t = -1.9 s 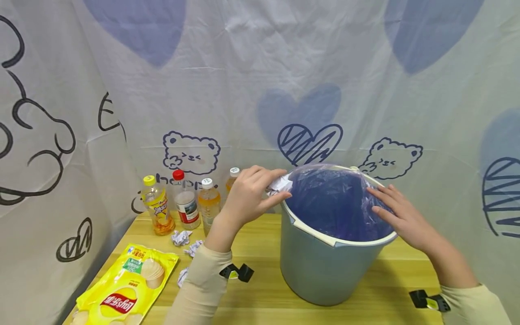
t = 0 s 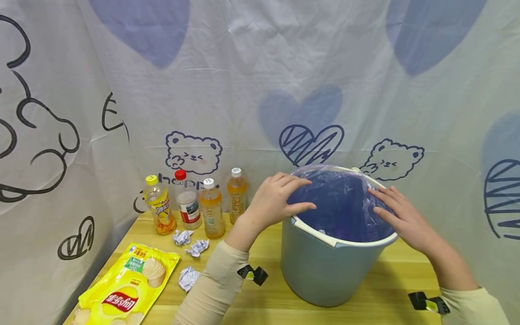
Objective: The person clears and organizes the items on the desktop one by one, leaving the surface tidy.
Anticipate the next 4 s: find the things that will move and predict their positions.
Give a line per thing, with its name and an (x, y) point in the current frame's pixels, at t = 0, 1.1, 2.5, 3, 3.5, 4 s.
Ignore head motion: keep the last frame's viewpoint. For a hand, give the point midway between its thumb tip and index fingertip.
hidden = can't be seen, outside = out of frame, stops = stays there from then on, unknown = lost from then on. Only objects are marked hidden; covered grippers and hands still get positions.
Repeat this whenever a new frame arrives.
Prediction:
left hand: (307, 194) (269, 206) (209, 250) (206, 263) (205, 267) (206, 268)

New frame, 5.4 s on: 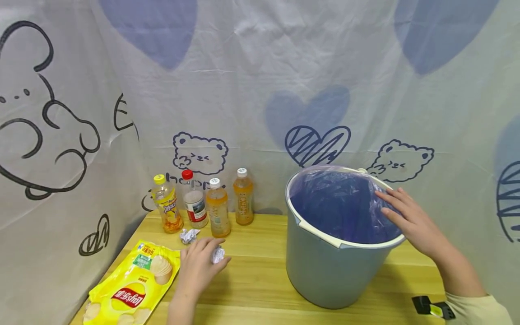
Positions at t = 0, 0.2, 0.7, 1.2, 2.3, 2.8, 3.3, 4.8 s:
crumpled white paper ball: (218, 255) (222, 254) (240, 244) (253, 224) (291, 191) (314, 193) (317, 198) hidden
left hand: (228, 245) (233, 244) (251, 235) (262, 218) (298, 189) (321, 192) (325, 196) (323, 196)

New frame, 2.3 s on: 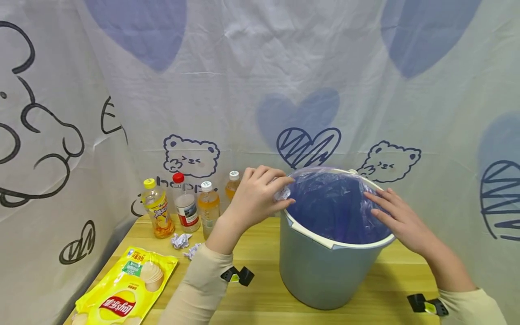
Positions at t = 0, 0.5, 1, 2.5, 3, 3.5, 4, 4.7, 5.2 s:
crumpled white paper ball: (283, 192) (306, 194) (309, 199) hidden hidden hidden hidden hidden hidden
left hand: (290, 190) (313, 193) (317, 197) (315, 197) (297, 189) (271, 203) (243, 215) (210, 223) (208, 232)

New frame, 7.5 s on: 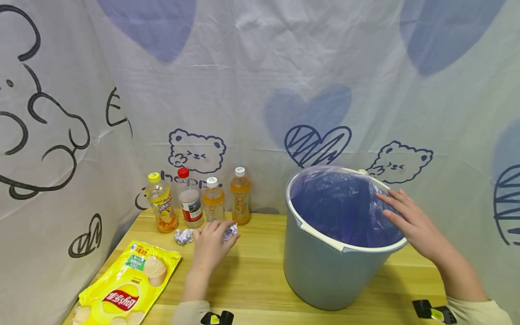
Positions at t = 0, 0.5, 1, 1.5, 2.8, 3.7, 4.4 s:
crumpled white paper ball: (230, 232) (246, 231) (256, 228) (264, 211) (317, 188) (326, 195) (328, 202)
left hand: (237, 225) (252, 225) (263, 222) (268, 205) (318, 186) (327, 196) (326, 196)

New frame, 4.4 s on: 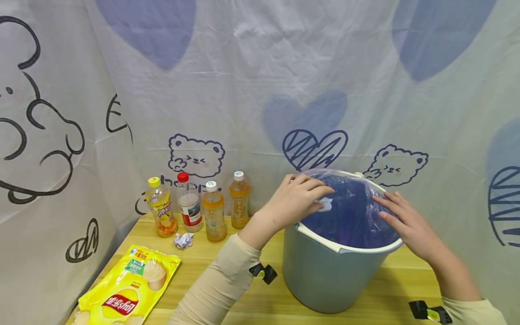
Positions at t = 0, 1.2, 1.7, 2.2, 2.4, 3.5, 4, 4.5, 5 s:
crumpled white paper ball: (325, 204) (336, 242) stops
crumpled white paper ball: (184, 240) (184, 240) (184, 240) (184, 240) (184, 240) (184, 240) (184, 240) (191, 235) (194, 236)
left hand: (323, 198) (318, 192) (302, 190) (276, 199) (265, 202) (204, 211) (197, 222) (195, 230) (196, 234)

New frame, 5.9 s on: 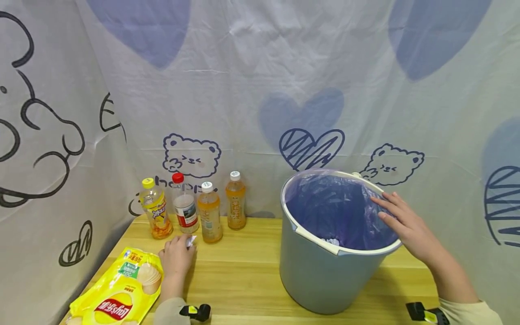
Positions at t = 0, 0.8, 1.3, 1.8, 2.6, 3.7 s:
crumpled white paper ball: (190, 241) (185, 226) (191, 218) (215, 217) (251, 224) (275, 190)
left hand: (195, 236) (192, 222) (198, 213) (222, 212) (256, 218) (277, 189)

